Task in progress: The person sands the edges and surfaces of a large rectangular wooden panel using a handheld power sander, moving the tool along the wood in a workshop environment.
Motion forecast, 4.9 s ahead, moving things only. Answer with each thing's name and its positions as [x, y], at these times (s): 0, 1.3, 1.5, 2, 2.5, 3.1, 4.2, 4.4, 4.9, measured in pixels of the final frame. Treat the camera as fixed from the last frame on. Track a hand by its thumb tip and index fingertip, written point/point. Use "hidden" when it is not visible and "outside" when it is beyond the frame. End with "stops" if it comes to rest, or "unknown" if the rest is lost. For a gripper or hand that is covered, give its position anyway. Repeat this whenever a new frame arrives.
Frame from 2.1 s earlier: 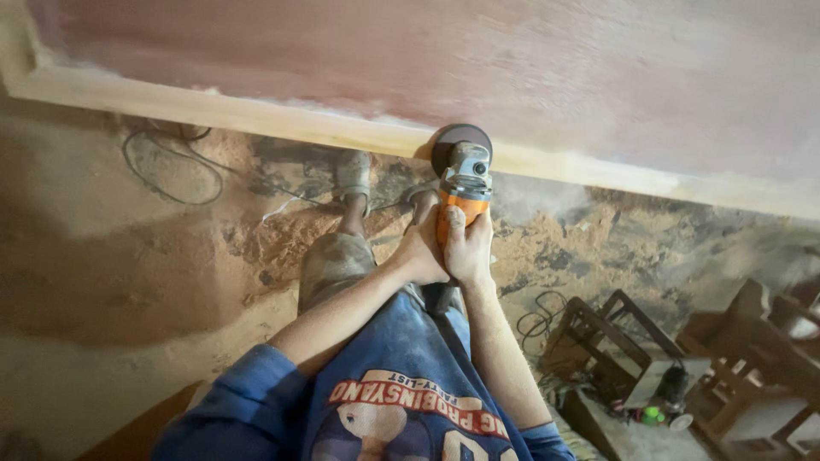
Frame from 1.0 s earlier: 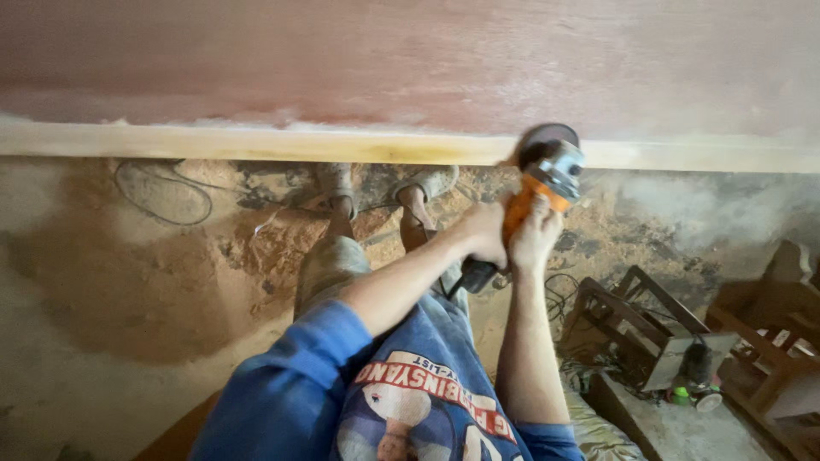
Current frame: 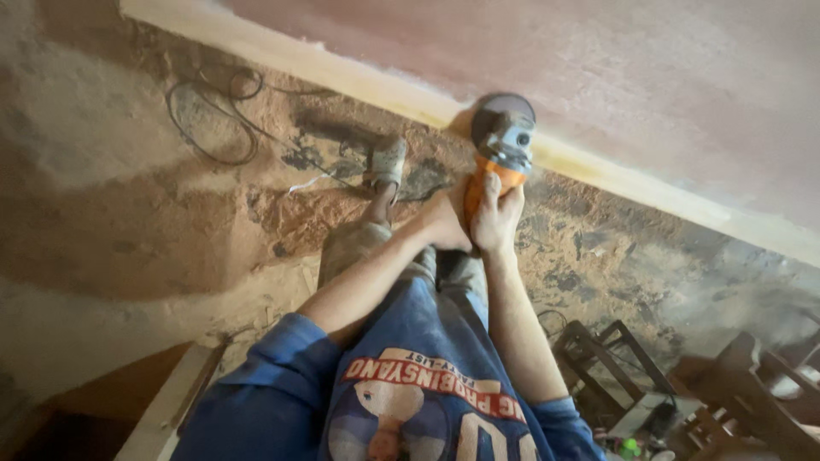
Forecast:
orange and silver power sander: [500, 173] [577, 215] [608, 224] [671, 236] [581, 192] [461, 144] [555, 204] [598, 222] [695, 254]
left hand: [473, 245]/[469, 182] [553, 280]/[567, 222] [575, 292]/[586, 231] [614, 287]/[625, 239] [544, 262]/[543, 201] [449, 229]/[450, 156] [538, 273]/[527, 212] [578, 284]/[577, 226] [659, 313]/[660, 259]
right hand: [491, 172]/[492, 163] [576, 216]/[582, 204] [610, 227]/[611, 216] [678, 240]/[661, 230] [578, 191]/[573, 182] [449, 150]/[456, 140] [556, 208]/[560, 197] [601, 224]/[603, 213] [697, 256]/[688, 249]

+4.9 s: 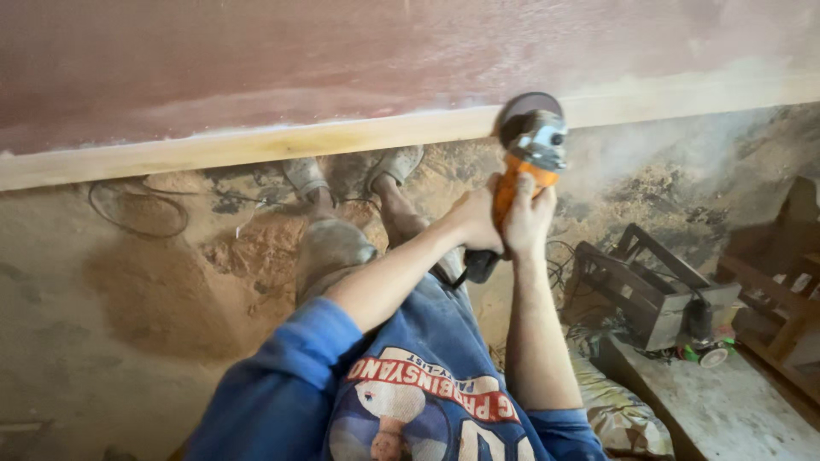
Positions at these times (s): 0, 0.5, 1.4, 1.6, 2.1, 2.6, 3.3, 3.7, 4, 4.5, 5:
orange and silver power sander: [529, 169] [446, 162] [289, 192] [336, 191] [327, 185] [510, 171] [591, 145] [504, 138] [417, 153] [518, 167] [648, 155]
left hand: [509, 252]/[503, 187] [438, 248]/[414, 177] [336, 261]/[310, 215] [362, 269]/[339, 217] [363, 269]/[349, 216] [510, 250]/[490, 189] [564, 232]/[555, 193] [499, 227]/[482, 172] [439, 234]/[422, 188] [519, 247]/[503, 197] [616, 235]/[605, 186]
right hand: [528, 172]/[527, 164] [440, 168]/[440, 158] [262, 221]/[281, 191] [308, 216]/[321, 196] [311, 211]/[318, 193] [487, 187]/[490, 181] [568, 162]/[567, 158] [480, 161]/[487, 148] [404, 179]/[415, 150] [496, 184]/[504, 170] [627, 169]/[628, 162]

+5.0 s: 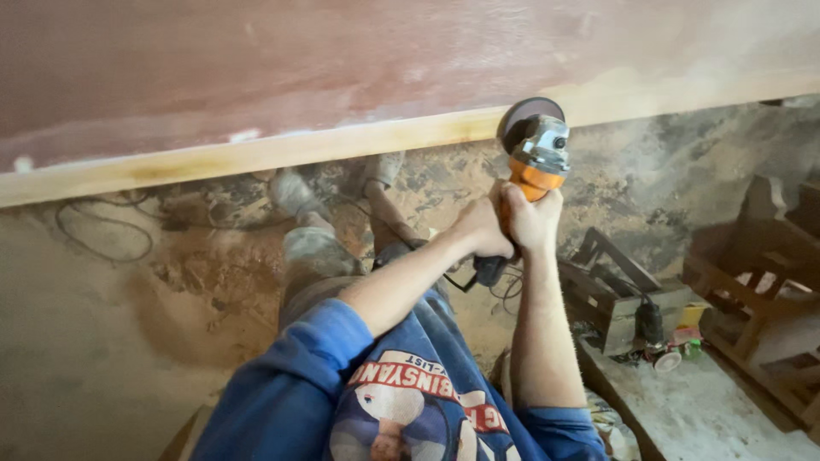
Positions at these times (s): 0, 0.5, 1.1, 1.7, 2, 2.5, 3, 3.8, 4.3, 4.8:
orange and silver power sander: [534, 172] [459, 174] [327, 196] [522, 189] [609, 174] [531, 168] [394, 189] [656, 162] [722, 135] [602, 143]
left hand: [511, 251]/[504, 202] [448, 256]/[450, 221] [362, 268]/[354, 230] [506, 264]/[512, 219] [579, 251]/[573, 202] [540, 244]/[525, 208] [444, 240]/[437, 217] [634, 233]/[625, 186] [680, 213]/[667, 167] [593, 226]/[572, 179]
right hand: [510, 186]/[513, 179] [436, 192]/[443, 179] [309, 225]/[333, 194] [501, 203]/[513, 189] [589, 187]/[593, 178] [516, 188]/[527, 170] [389, 217]/[410, 188] [643, 176]/[646, 167] [695, 147]/[695, 138] [584, 163]/[585, 157]

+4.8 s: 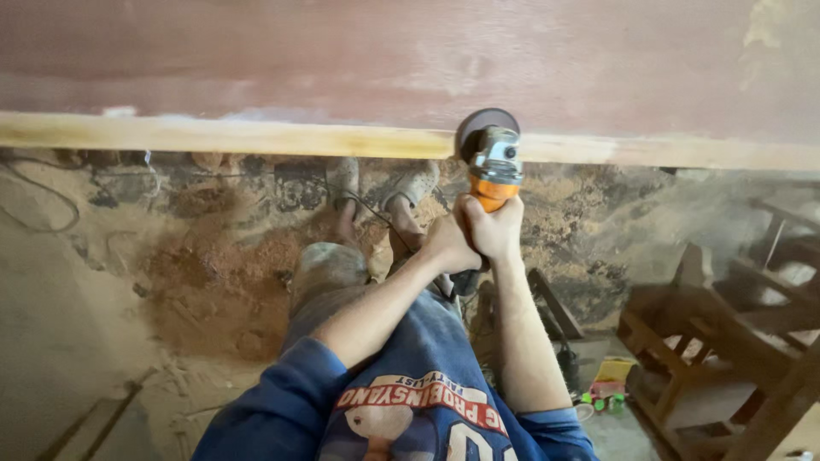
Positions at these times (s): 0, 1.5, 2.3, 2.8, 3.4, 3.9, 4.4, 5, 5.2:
orange and silver power sander: [493, 182] [533, 192] [647, 203] [511, 186] [372, 181] [433, 191] [572, 199] [482, 182] [404, 177]
left hand: [479, 261]/[471, 212] [520, 266]/[510, 215] [600, 270]/[603, 237] [472, 258]/[470, 221] [377, 260]/[372, 215] [435, 266]/[435, 222] [532, 270]/[536, 229] [461, 259]/[453, 205] [392, 259]/[381, 191]
right hand: [470, 197]/[474, 192] [512, 207]/[521, 197] [652, 208]/[657, 200] [503, 199]/[518, 184] [344, 204]/[360, 184] [413, 212]/[431, 190] [549, 210]/[553, 203] [456, 195]/[462, 189] [375, 189]/[386, 181]

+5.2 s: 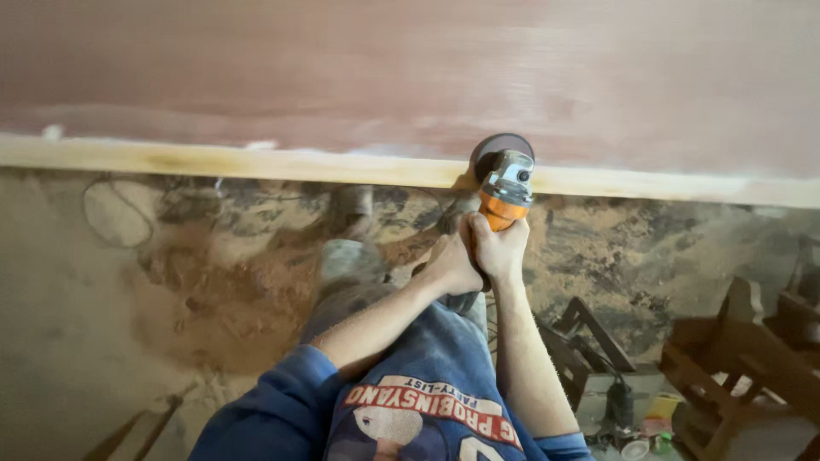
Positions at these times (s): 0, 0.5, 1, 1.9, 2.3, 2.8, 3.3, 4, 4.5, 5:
orange and silver power sander: [504, 201] [382, 192] [333, 198] [547, 231] [543, 220] [396, 217] [496, 232] [611, 235] [485, 209] [385, 202]
left hand: [488, 277]/[476, 214] [386, 271]/[366, 214] [373, 274]/[347, 222] [530, 299]/[518, 245] [517, 277]/[519, 230] [410, 273]/[407, 236] [503, 293]/[500, 261] [569, 297]/[563, 269] [466, 283]/[471, 229] [392, 282]/[390, 236]
right hand: [477, 211]/[485, 204] [353, 210]/[366, 195] [314, 218]/[336, 194] [526, 241]/[529, 237] [520, 231]/[528, 222] [381, 243]/[403, 222] [480, 249]/[494, 234] [587, 238]/[587, 234] [461, 222]/[465, 221] [361, 223]/[377, 207]

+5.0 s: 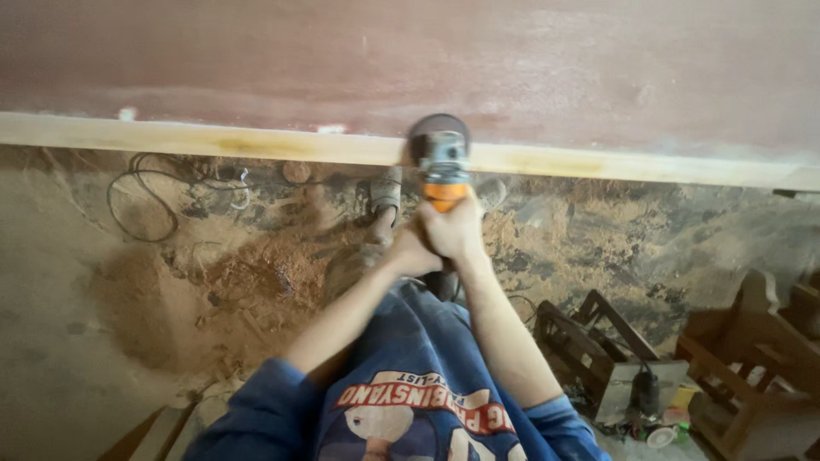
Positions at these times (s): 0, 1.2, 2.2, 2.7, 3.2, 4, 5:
orange and silver power sander: [443, 184] [699, 214] [612, 203] [758, 224] outside [619, 193] [761, 217]
left hand: [446, 265]/[442, 219] [671, 279]/[678, 253] [603, 270]/[607, 245] [727, 291]/[725, 264] [796, 278]/[787, 246] [629, 252]/[607, 206] [752, 279]/[750, 242]
right hand: [426, 203]/[439, 188] [696, 223]/[704, 213] [621, 216]/[634, 209] [773, 227]/[780, 223] outside [617, 203]/[615, 189] [770, 221]/[752, 220]

